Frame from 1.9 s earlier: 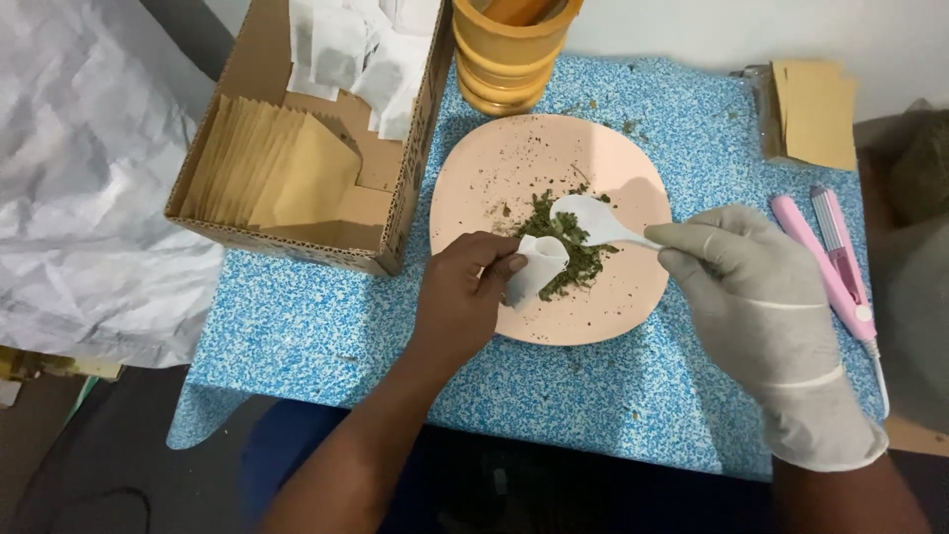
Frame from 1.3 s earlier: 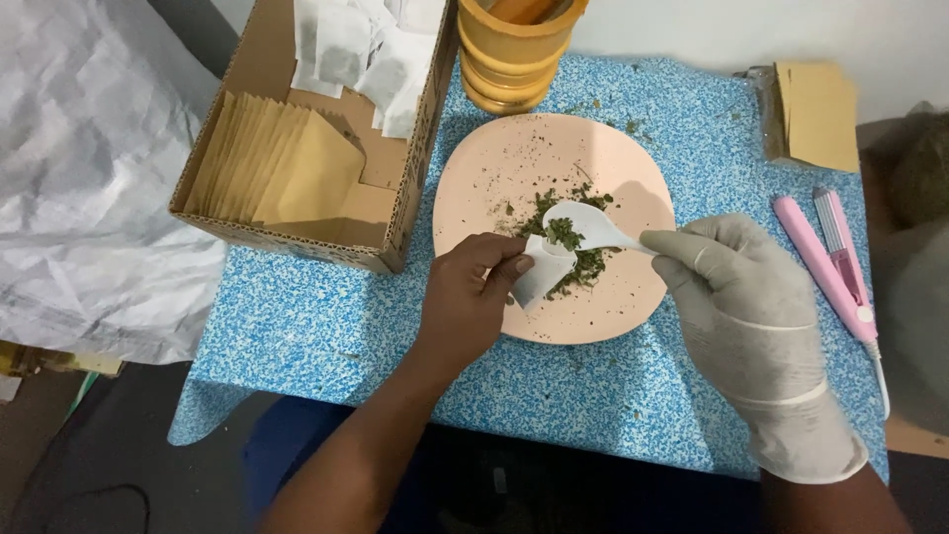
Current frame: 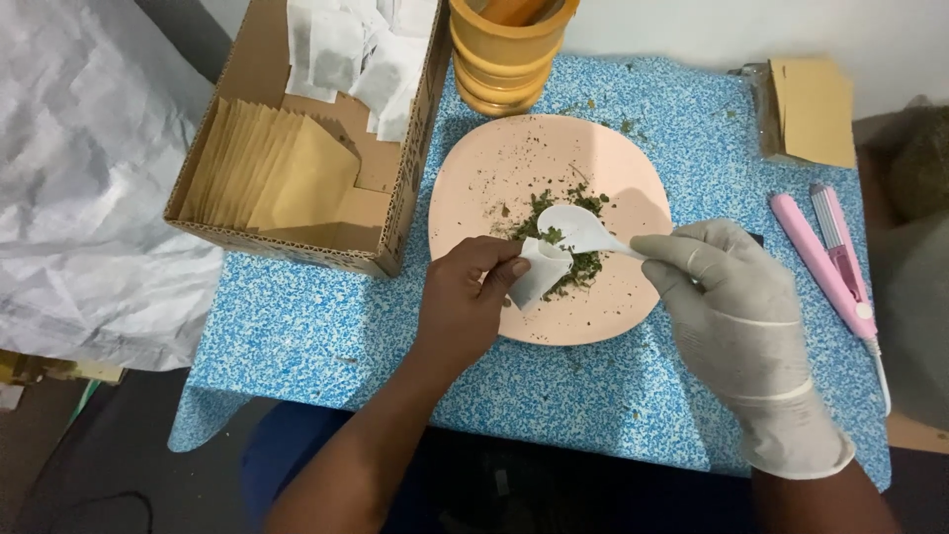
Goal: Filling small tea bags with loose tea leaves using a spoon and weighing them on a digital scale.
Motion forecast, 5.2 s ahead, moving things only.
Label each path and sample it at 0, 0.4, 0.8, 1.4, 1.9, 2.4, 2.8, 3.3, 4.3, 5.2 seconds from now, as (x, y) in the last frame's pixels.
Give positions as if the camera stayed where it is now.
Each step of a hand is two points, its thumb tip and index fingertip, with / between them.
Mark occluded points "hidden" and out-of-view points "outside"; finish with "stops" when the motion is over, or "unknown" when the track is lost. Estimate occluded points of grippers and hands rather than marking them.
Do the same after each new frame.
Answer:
white paper tea bag: (540, 273) (541, 266) (541, 262) (556, 266) (536, 251) (497, 249) (498, 249) (499, 252) (584, 309) (808, 233)
white plastic spoon: (615, 243) (626, 227) (609, 240) stops
left hand: (518, 261)/(526, 249) (517, 259)/(525, 247) (521, 259)/(518, 252) (550, 281)/(548, 258) (545, 288)/(535, 237) (513, 266)/(512, 239) (513, 265)/(514, 239) (518, 268)/(517, 241) (603, 345)/(589, 295) (555, 309)/(551, 275)
right hand: (647, 266)/(638, 242) (647, 250)/(650, 241) (597, 269)/(582, 244) (564, 274)/(567, 261) (745, 263)/(742, 238) (790, 298)/(772, 282) (792, 310)/(768, 290) (792, 306)/(765, 292) (630, 342)/(641, 322) (825, 262)/(845, 256)

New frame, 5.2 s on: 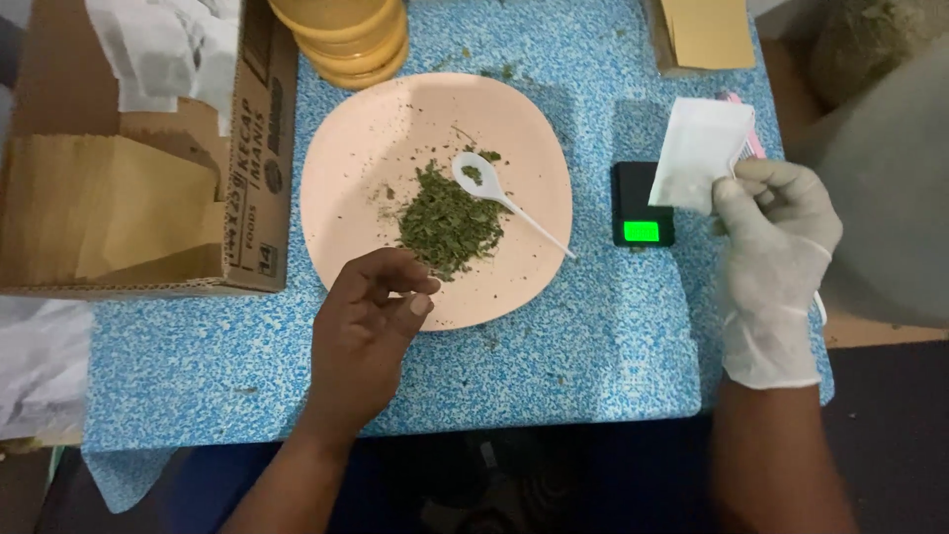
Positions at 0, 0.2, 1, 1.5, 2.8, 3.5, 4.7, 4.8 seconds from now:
white paper tea bag: (698, 153) (697, 154) (670, 163) (658, 169) (653, 175) stops
right hand: (720, 181)/(737, 172) (715, 182)/(734, 170) (689, 183)/(703, 168) (681, 183)/(694, 170) (716, 179)/(704, 169) (716, 179)/(703, 169) (693, 183)/(690, 173) (690, 181)/(690, 171)

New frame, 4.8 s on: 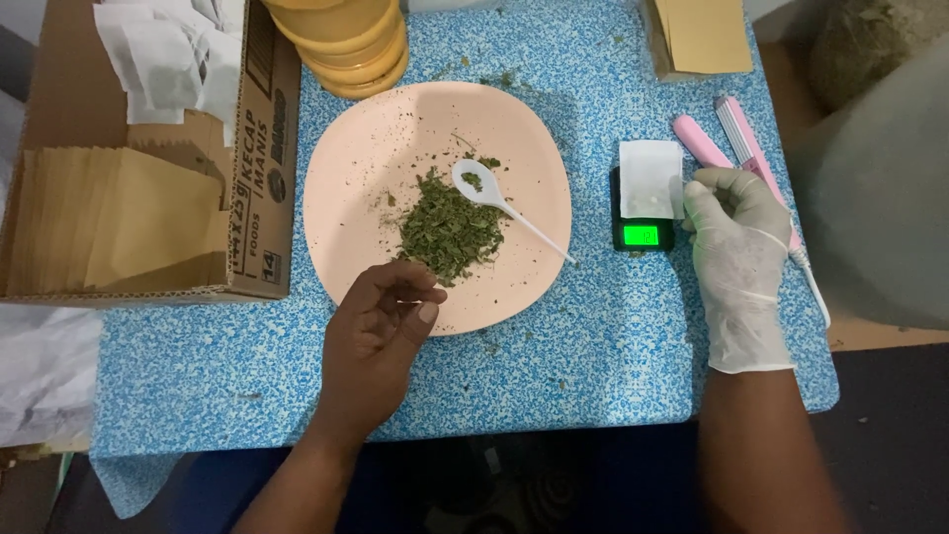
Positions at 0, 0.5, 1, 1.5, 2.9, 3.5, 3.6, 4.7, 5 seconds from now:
white paper tea bag: (651, 179) (649, 179) (658, 164) (431, 282) (402, 284) (408, 286) (409, 287) (394, 273) (412, 284)
white plastic spoon: (507, 209) (507, 209) (507, 209) (507, 209) (485, 218) (478, 239) (477, 242) (494, 212) (498, 212)
left hand: (427, 305)/(428, 275) (427, 305)/(428, 275) (420, 301)/(421, 274) (414, 311)/(406, 247) (371, 282)/(385, 267) (374, 281)/(390, 289) (377, 282)/(393, 280) (362, 270)/(378, 260) (386, 282)/(398, 273)
right hand: (689, 186)/(688, 175) (672, 185)/(684, 178) (688, 190)/(702, 163) (473, 310)/(477, 297) (513, 232)/(514, 221) (503, 255)/(505, 242) (502, 258)/(503, 246) (487, 231)/(486, 214) (434, 298)/(434, 287)

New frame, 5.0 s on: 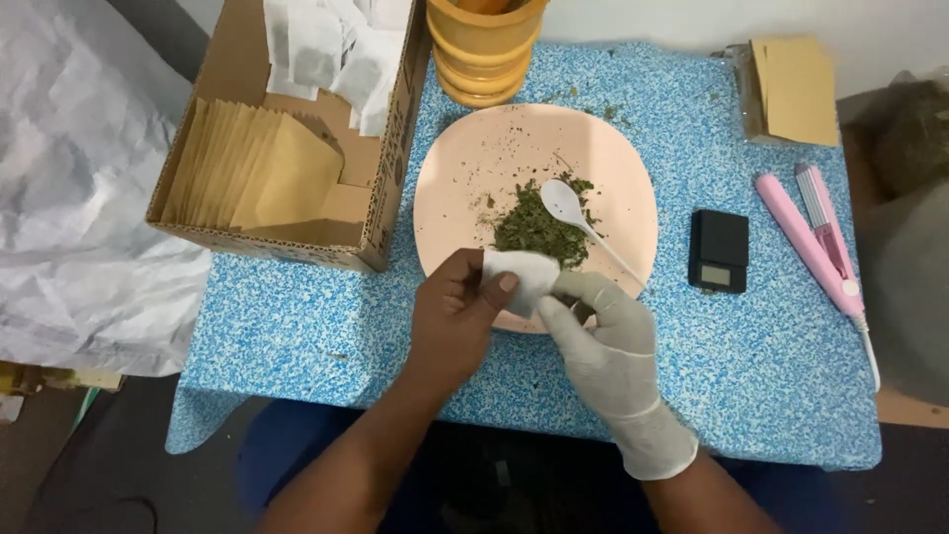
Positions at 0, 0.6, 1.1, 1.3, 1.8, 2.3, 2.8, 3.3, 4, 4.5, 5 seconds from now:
white paper tea bag: (522, 280) (508, 270) (495, 267) (497, 268) (521, 291) (562, 312) (667, 272) (810, 227) (794, 228) (787, 223) (781, 223)
left hand: (506, 273)/(511, 268) (495, 271)/(493, 276) (494, 266)/(494, 272) (497, 266)/(496, 268) (515, 293)/(517, 287) (554, 310)/(555, 305) (519, 282)/(524, 265) (536, 294)/(541, 278) (539, 297)/(546, 285) (544, 299)/(549, 291) (547, 300)/(550, 293)
right hand: (544, 296)/(544, 287) (760, 260)/(761, 233) (770, 278)/(767, 253) (765, 282)/(761, 255) (662, 305)/(664, 279) (601, 331)/(599, 320) (690, 290)/(687, 281) (822, 258)/(829, 250) (808, 248)/(813, 243) (802, 246)/(806, 238) (795, 245)/(801, 239)

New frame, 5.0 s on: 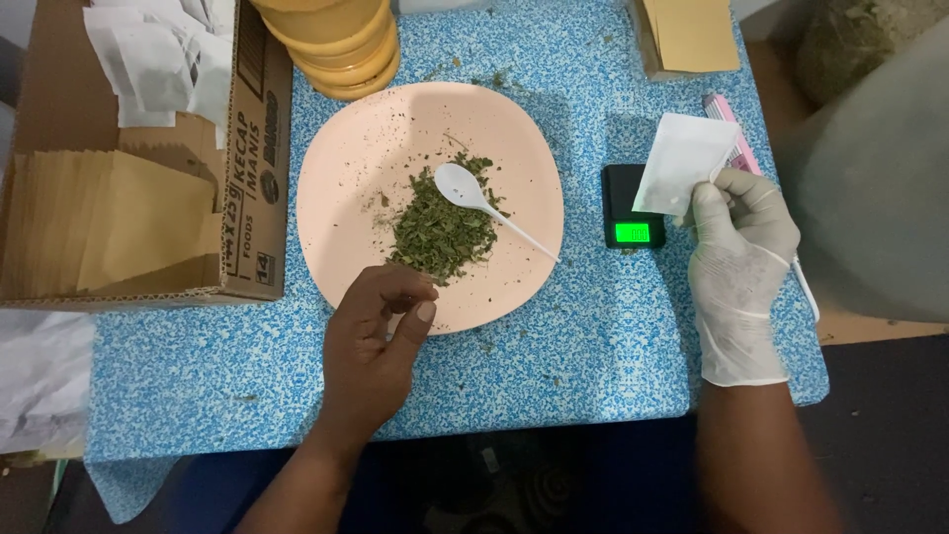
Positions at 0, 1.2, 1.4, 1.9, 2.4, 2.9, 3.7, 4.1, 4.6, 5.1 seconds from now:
white paper tea bag: (684, 165) (636, 183) stops
right hand: (699, 186)/(704, 178) (664, 184)/(670, 176) (677, 184)/(678, 175) (695, 188)/(685, 178) (697, 188)/(688, 178) (698, 187)/(687, 178) (692, 189)/(684, 180) (692, 188)/(683, 181) (683, 193)/(677, 183) (665, 193)/(674, 183)

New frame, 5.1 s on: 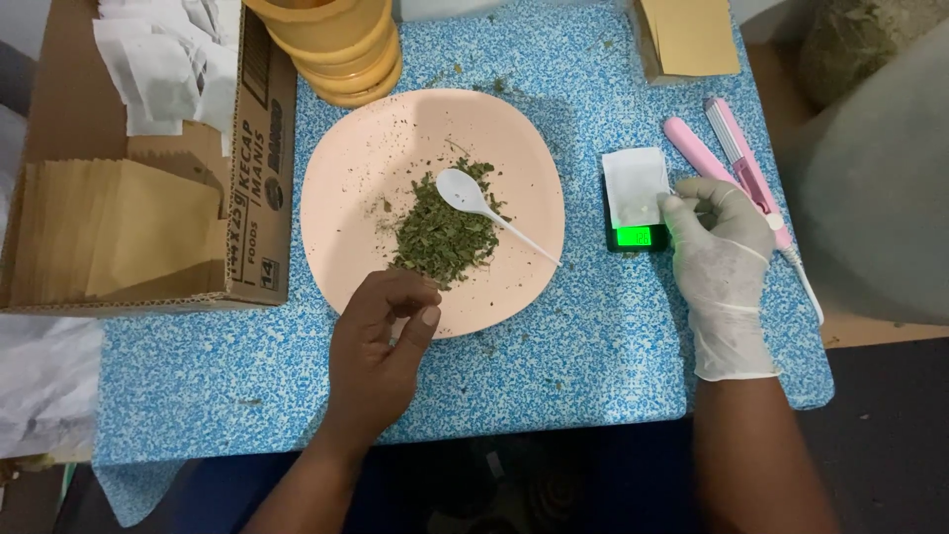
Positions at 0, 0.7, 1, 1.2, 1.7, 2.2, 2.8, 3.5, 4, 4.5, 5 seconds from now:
white paper tea bag: (636, 187) (487, 235) (386, 271) (373, 278) (354, 274) (349, 273) (346, 270) (356, 273) (359, 274) (371, 273) (406, 284)
white plastic spoon: (494, 217) (494, 217) (494, 217) (494, 217) (491, 213) (511, 194) (503, 204) (510, 193) (510, 202) (504, 200) (447, 235)
left hand: (429, 309)/(435, 297) (404, 297)/(393, 245) (369, 281)/(369, 245) (342, 278)/(346, 263) (301, 272)/(314, 263) (311, 273)/(309, 260) (307, 270)/(309, 254) (320, 272)/(314, 263) (321, 271)/(319, 264) (325, 270)/(330, 264) (375, 281)/(378, 265)
right hand: (666, 197)/(674, 187) (520, 271)/(525, 263) (430, 289)/(426, 275) (422, 287)/(408, 279) (506, 230)/(510, 216) (538, 207)/(530, 199) (529, 213)/(519, 206) (526, 206)/(524, 194) (534, 213)/(526, 207) (533, 213)/(520, 199) (479, 252)/(466, 233)

